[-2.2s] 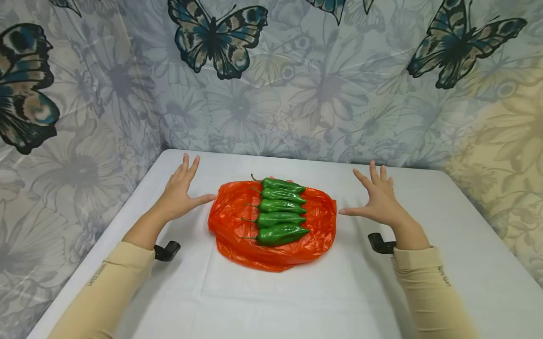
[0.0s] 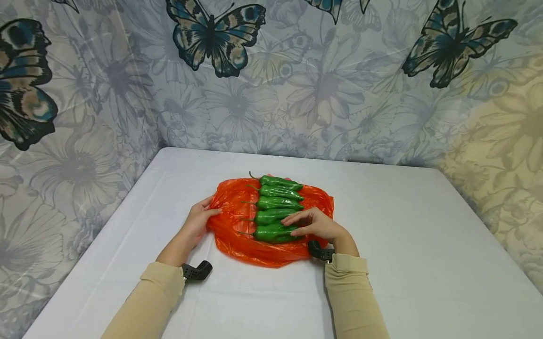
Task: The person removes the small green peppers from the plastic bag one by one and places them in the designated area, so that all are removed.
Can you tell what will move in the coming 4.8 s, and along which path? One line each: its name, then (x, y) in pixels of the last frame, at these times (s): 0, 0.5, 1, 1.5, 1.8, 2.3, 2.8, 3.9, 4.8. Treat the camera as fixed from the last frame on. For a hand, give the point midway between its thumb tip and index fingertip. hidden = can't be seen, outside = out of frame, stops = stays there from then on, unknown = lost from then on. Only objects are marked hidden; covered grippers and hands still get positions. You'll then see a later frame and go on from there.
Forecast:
green pepper: (277, 233) (277, 234) (277, 236) (280, 231) (284, 227) (300, 213) (331, 183) (360, 171) (360, 177)
right hand: (295, 231) (293, 237) (294, 240) (298, 233) (303, 227) (319, 209) (351, 182) (377, 168) (377, 173)

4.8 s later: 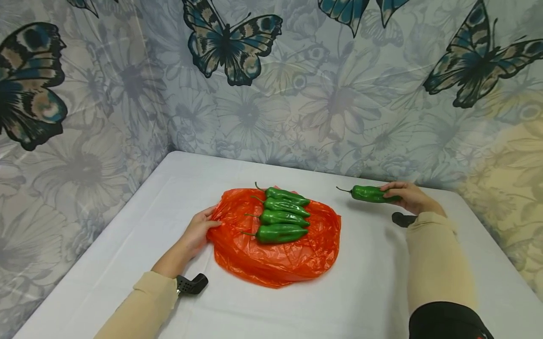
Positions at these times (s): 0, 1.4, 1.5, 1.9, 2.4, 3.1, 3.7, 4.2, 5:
green pepper: (372, 195) (367, 203) (367, 203) (369, 203) (369, 204) (373, 208) stops
right hand: (391, 192) (382, 202) (381, 203) (381, 203) (381, 202) (388, 198) (392, 190) (386, 186) (375, 182)

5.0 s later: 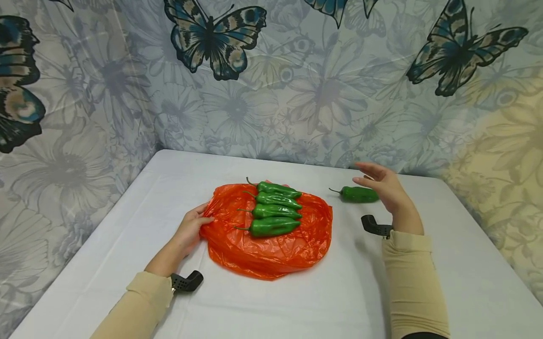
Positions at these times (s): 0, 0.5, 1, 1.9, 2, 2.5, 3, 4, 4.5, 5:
right hand: (363, 172) (346, 179) (324, 192) (304, 193) (302, 194) (291, 206) (286, 215) (286, 224) (285, 231) (284, 231)

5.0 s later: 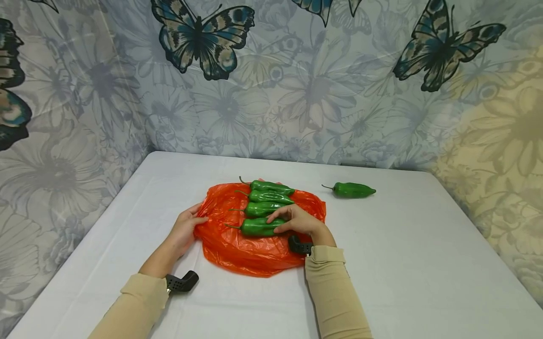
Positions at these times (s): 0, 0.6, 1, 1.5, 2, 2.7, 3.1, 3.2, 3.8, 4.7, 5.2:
green pepper: (265, 227) (266, 223) (267, 220) (268, 217) (269, 214) (281, 201) (290, 194) (294, 192) (320, 185) (345, 180) (350, 177)
right hand: (278, 228) (279, 223) (279, 220) (280, 217) (282, 212) (295, 196) (304, 192) (309, 190) (336, 184) (362, 180) (367, 176)

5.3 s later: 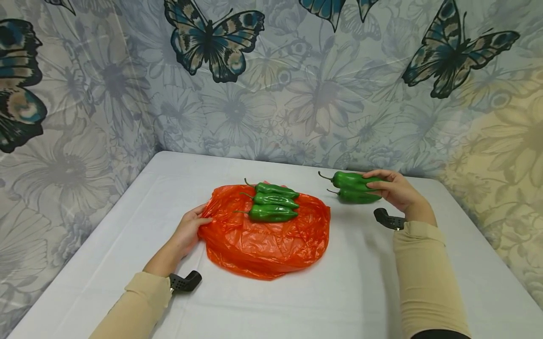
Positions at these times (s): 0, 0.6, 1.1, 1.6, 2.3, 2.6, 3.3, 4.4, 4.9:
green pepper: (357, 182) (363, 188) (365, 190) (364, 197) (364, 204) (364, 207) (363, 215) stops
right hand: (375, 181) (381, 187) (384, 189) (382, 196) (382, 203) (382, 207) (380, 214) (379, 219) (379, 219)

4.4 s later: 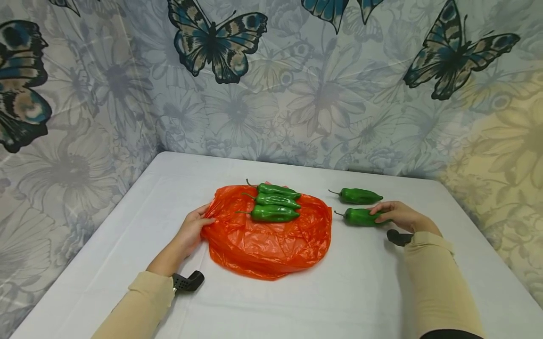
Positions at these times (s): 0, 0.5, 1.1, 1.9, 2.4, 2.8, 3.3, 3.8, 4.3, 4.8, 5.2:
right hand: (380, 219) (381, 219) (381, 219) (377, 201) (370, 192) (364, 182) (354, 178) (330, 174) (320, 173) (298, 185) (288, 193)

